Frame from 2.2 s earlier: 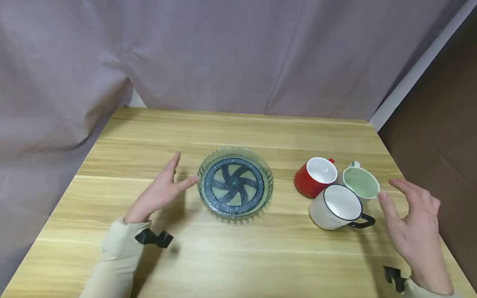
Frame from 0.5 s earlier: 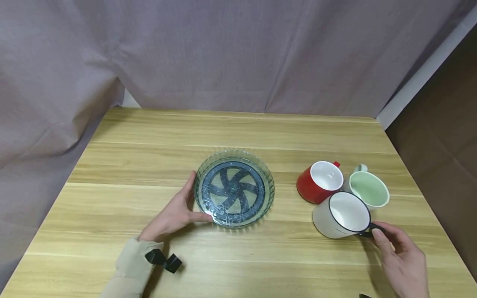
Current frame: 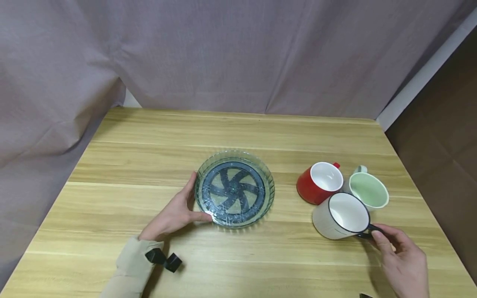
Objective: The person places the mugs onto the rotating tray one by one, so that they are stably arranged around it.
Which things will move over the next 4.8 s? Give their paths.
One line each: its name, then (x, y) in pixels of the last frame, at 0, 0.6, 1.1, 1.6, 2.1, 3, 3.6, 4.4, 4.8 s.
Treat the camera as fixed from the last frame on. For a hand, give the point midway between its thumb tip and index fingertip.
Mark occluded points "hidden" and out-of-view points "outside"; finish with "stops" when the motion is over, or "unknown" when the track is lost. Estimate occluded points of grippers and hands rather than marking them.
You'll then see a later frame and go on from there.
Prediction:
white mug with black rim and handle: (341, 216) (341, 216) (341, 217) (341, 218) (339, 218) (331, 216) (324, 213) (321, 212) (317, 211)
right hand: (381, 228) (380, 230) (379, 230) (379, 231) (378, 231) (372, 227) (364, 225) (361, 222) (357, 220)

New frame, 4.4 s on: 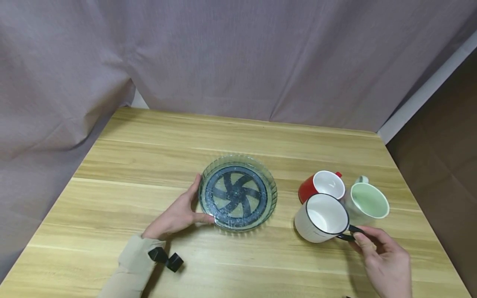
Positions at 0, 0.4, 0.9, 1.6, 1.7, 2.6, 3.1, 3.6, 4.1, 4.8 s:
white mug with black rim and handle: (322, 219) (318, 218) (313, 217) (307, 214) (307, 213) (300, 210) (298, 207) (297, 205) (292, 202) (283, 200)
right hand: (362, 230) (358, 229) (353, 226) (347, 223) (346, 221) (338, 216) (338, 213) (336, 211) (331, 206) (321, 204)

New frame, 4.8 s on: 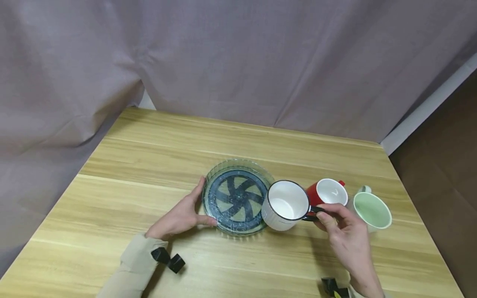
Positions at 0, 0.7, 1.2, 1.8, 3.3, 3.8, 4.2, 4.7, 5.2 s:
white mug with black rim and handle: (285, 205) (279, 201) (273, 199) (268, 196) (265, 185) (264, 184) (262, 182) stops
right hand: (324, 210) (316, 205) (311, 202) (306, 199) (301, 190) (300, 188) (298, 186) (296, 185) (293, 184)

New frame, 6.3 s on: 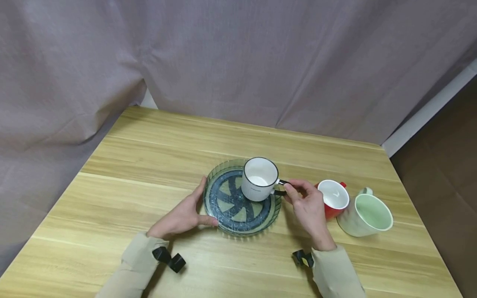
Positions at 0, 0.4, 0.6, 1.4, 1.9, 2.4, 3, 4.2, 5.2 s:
right hand: (293, 184) (292, 181) (291, 180) (289, 180) (297, 181) (341, 179) (383, 186) (377, 188) (377, 193)

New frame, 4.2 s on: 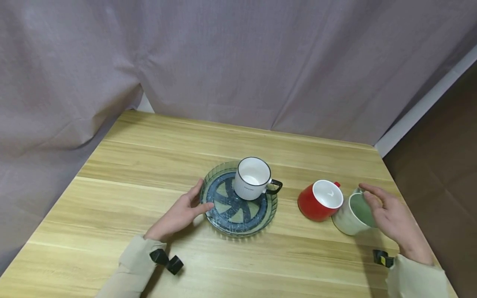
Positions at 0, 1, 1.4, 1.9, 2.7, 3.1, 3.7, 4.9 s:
right hand: (369, 186) (370, 192) (376, 192) (377, 192) (380, 198) (382, 203) (385, 211) (386, 221)

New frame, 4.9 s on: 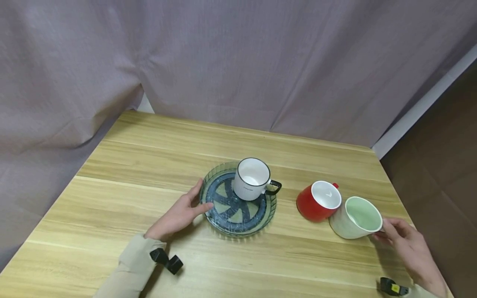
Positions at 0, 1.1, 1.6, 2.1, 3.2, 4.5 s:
pale green mug: (356, 218) (361, 218) (369, 218) (373, 219) (361, 221) (327, 215)
right hand: (383, 221) (388, 227) (402, 229) (405, 231) (396, 228) (360, 218)

